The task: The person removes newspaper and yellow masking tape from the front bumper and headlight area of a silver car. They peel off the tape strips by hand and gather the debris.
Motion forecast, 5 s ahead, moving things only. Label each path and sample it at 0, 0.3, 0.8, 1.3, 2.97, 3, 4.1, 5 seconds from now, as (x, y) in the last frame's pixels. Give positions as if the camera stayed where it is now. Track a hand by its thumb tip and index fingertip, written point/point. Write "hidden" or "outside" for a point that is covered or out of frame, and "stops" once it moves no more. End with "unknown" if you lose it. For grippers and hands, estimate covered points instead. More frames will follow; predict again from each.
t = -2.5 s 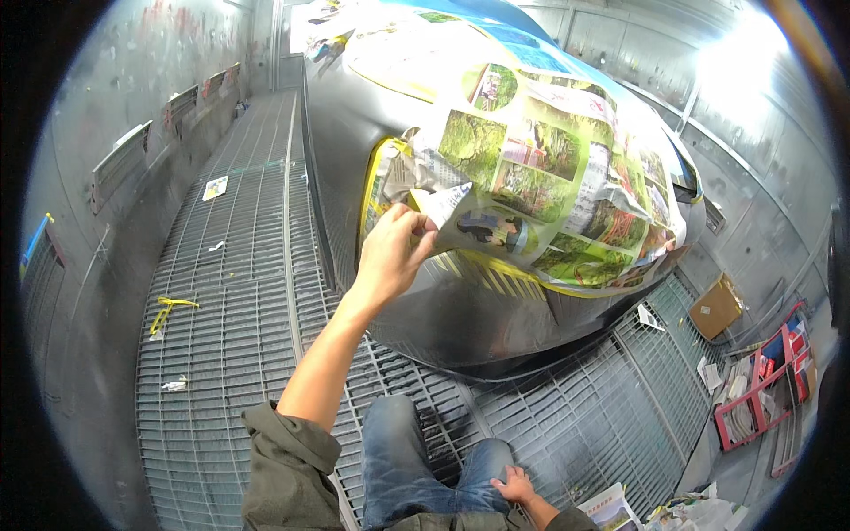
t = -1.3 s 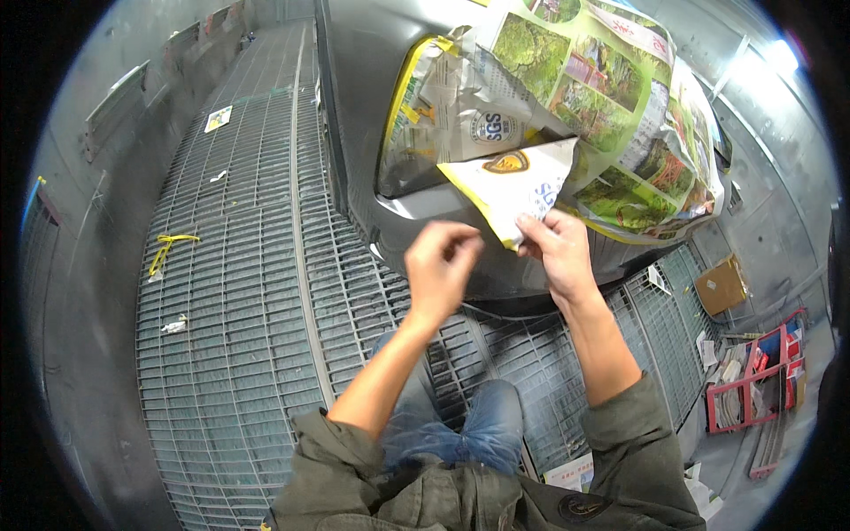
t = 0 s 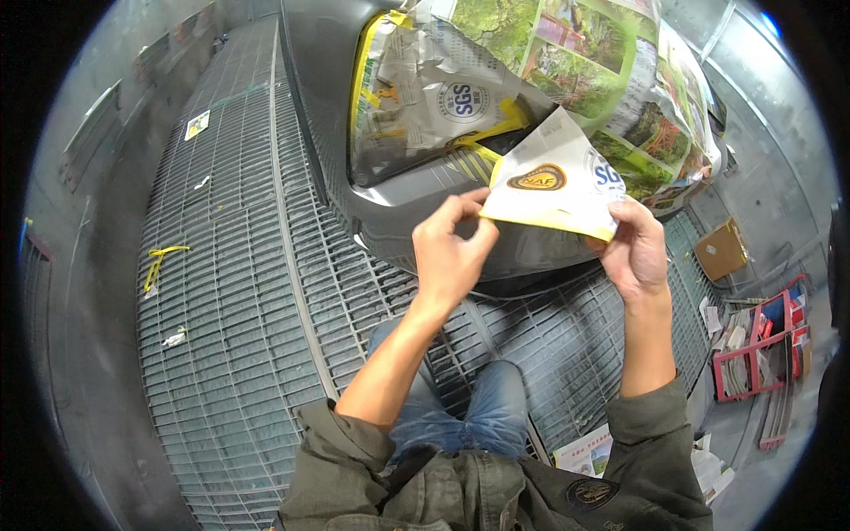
white newspaper sheet with yellow tape edge: (552, 181) (602, 217) (649, 244) (685, 282) (711, 299) (713, 299) (727, 317) (674, 463)
large newspaper sheet with green photos: (598, 73) (598, 73) (598, 73) (598, 73) (660, 72) (669, 75) (727, 203) (713, 430)
left hand: (487, 217)/(482, 213) (548, 282)/(543, 273) (626, 328)/(626, 319) (673, 388)/(676, 374) (648, 2)/(644, 1) (661, 14)/(657, 12) (729, 321)/(743, 326) (599, 378)/(611, 365)
right hand: (617, 203)/(600, 193) (678, 243)/(644, 212) (729, 282)/(706, 253) (760, 347)/(753, 311) (776, 361)/(773, 338) (776, 361)/(773, 338) (728, 260)/(729, 248) (697, 477)/(711, 471)

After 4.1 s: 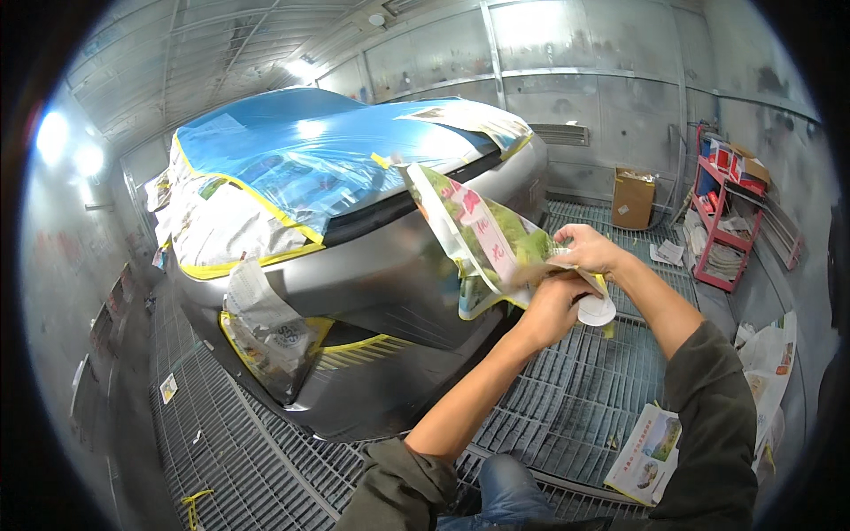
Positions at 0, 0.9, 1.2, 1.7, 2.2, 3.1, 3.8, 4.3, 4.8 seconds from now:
white newspaper sheet with yellow tape edge: (584, 299) (717, 390) (699, 462) hidden hidden hidden hidden hidden hidden
large newspaper sheet with green photos: (485, 242) (681, 355) (680, 415) (543, 493) stops
small paint-sprayed newspaper piece: (270, 332) (270, 332) (270, 332) (270, 332) (270, 332) (281, 321) (277, 350) (295, 365) (295, 369)
left hand: (581, 304)/(598, 292) (507, 433)/(514, 417) (488, 452)/(491, 438) (425, 436)/(428, 431) (326, 418)/(326, 422) (261, 305)/(233, 275) (280, 374)/(272, 367) (318, 386)/(308, 387) (293, 413)/(285, 396)
right hand: (547, 261)/(551, 246) (749, 374)/(758, 355) (724, 460)/(734, 445) (704, 435)/(711, 428) (675, 376)/(677, 380) (546, 392)/(551, 398) (394, 392)/(394, 397) (303, 357)/(304, 366) (306, 378)/(305, 386)

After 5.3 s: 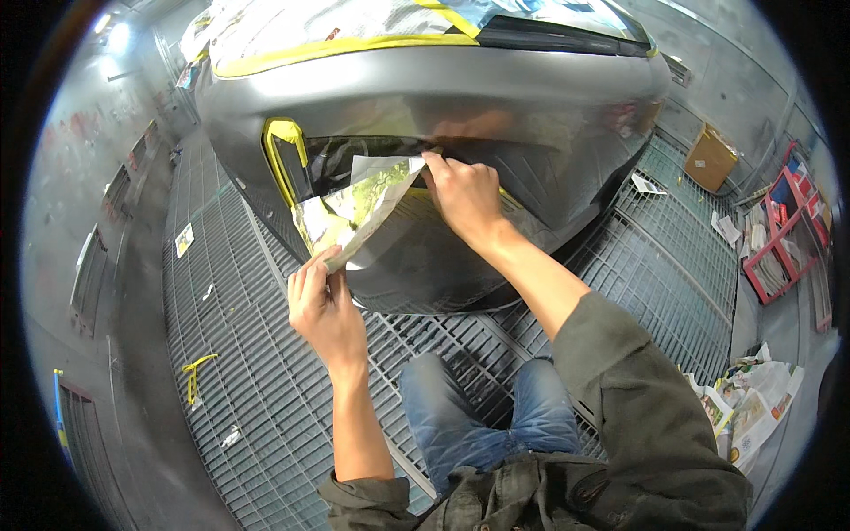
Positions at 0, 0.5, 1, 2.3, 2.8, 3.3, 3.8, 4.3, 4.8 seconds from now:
small paint-sprayed newspaper piece: (356, 210) (351, 198) (354, 188) (411, 189) (406, 170) (597, 276) (649, 349) (702, 407) (692, 435)
long yellow masking tape strip: (442, 200) (442, 200) (442, 200) (442, 200) (442, 200) (442, 200) (442, 200) (442, 200) (462, 196)
left hand: (336, 272)/(335, 250) (317, 239)/(310, 224) (319, 221)/(312, 207) (377, 240)/(374, 206) (435, 175)/(433, 149) (677, 390)/(681, 341) (654, 404)/(661, 382) (387, 223)/(381, 224) (398, 204)/(391, 204)
right hand: (433, 171)/(432, 160) (414, 167)/(416, 168) (392, 195)/(397, 206) (417, 194)/(426, 215) (458, 165)/(444, 161) (676, 296)/(664, 280) (671, 376)/(672, 365) (701, 424)/(716, 406) (708, 425)/(710, 435)

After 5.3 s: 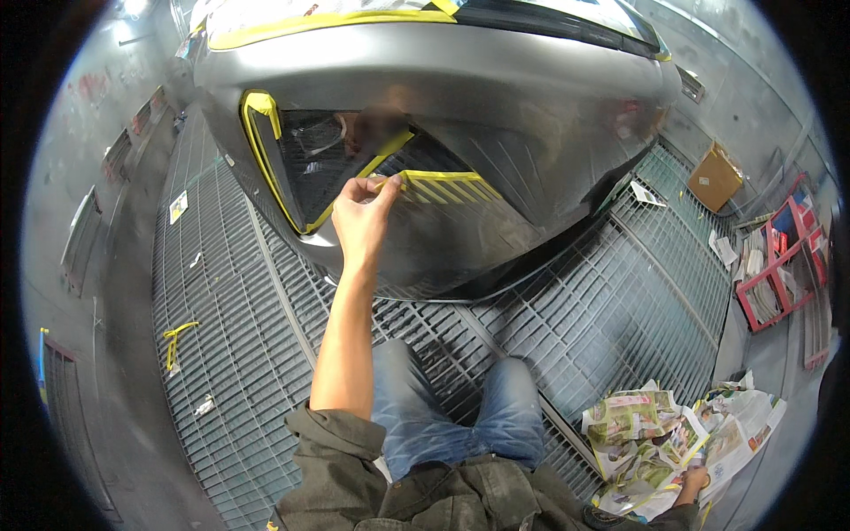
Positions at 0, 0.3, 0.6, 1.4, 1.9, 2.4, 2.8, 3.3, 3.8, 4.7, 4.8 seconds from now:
small paint-sprayed newspaper piece: (657, 465) (656, 468) (625, 430) stops
long yellow masking tape strip: (441, 175) (439, 177) (435, 180) (453, 203) (471, 222) (511, 273) (525, 361) (528, 378) (582, 379) (588, 379) (579, 377)
small yellow masking tape scrap: hidden hidden hidden hidden hidden (481, 192) (481, 192) (481, 192) (481, 192) (507, 224) (536, 282)
left hand: (388, 178)/(382, 191) (398, 197)/(389, 209) (408, 214)/(399, 225) (440, 247)/(430, 258) (466, 270)/(456, 279) (509, 321)/(495, 332) (534, 363)/(520, 367) (537, 394)/(520, 378) (470, 241)/(457, 233) (492, 238)/(486, 237) (521, 291)/(517, 286)
right hand: (691, 470)/(694, 470) (712, 469)/(715, 471) (727, 461)/(723, 466) (678, 361)/(677, 359) (661, 366)/(659, 362) (653, 362)/(650, 357) (621, 352)/(616, 347) (536, 378)/(537, 374) (596, 380)/(599, 378) (602, 380)/(604, 380) (595, 378)/(595, 377)

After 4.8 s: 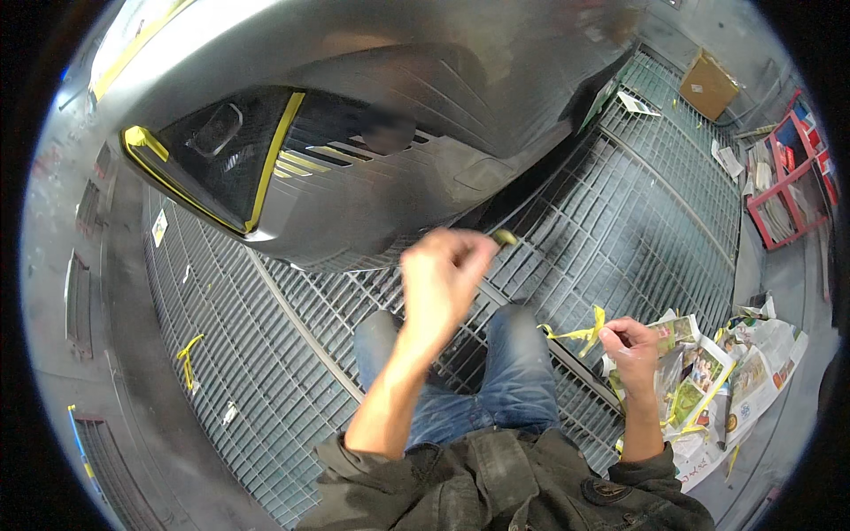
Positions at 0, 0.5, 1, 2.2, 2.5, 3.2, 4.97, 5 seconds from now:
long yellow masking tape strip: (584, 332) (544, 363) (546, 360) (585, 310) (575, 317) (575, 331) (633, 424) (631, 424)
small yellow masking tape scrap: (505, 238) (548, 349) (556, 335) (591, 295) (587, 299) (588, 314) hidden hidden
left hand: (490, 249)/(484, 243) (541, 354)/(536, 348) (536, 364)/(537, 350) (222, 227)/(217, 224) (223, 176)/(220, 173) (308, 109)/(301, 107) (240, 254)/(228, 257) (240, 265)/(228, 269)
right hand: (602, 335)/(602, 333) (552, 362)/(555, 353) (556, 352)/(555, 350) (597, 311)/(600, 307) (590, 314)/(593, 312) (590, 330)/(592, 329) (631, 430)/(634, 435) (625, 433)/(628, 439)

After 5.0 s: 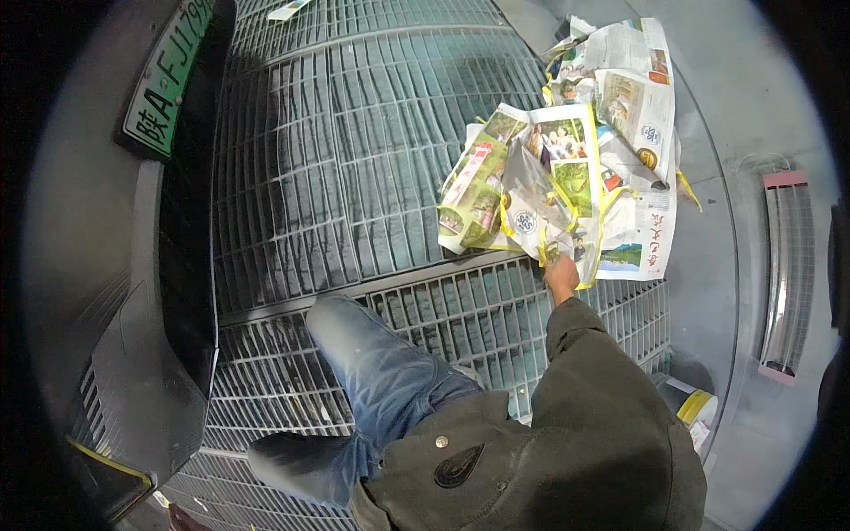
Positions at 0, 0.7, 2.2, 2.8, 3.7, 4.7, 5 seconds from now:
short thin yellow masking tape strip: (103, 444) (103, 444) (103, 444) (103, 444) (103, 444) (107, 446) (120, 456)
left hand: (168, 509)/(170, 515) (184, 506)/(183, 507) (181, 488)/(179, 487) (149, 485)/(146, 484) (102, 447)/(99, 446) (122, 450)/(119, 453) (145, 462)/(139, 461)
right hand: (548, 263)/(557, 263) (571, 263)/(563, 266) (613, 207)/(619, 202) (623, 167)/(622, 164) (612, 182)/(619, 178) (592, 188)/(595, 190) (563, 177)/(566, 177)

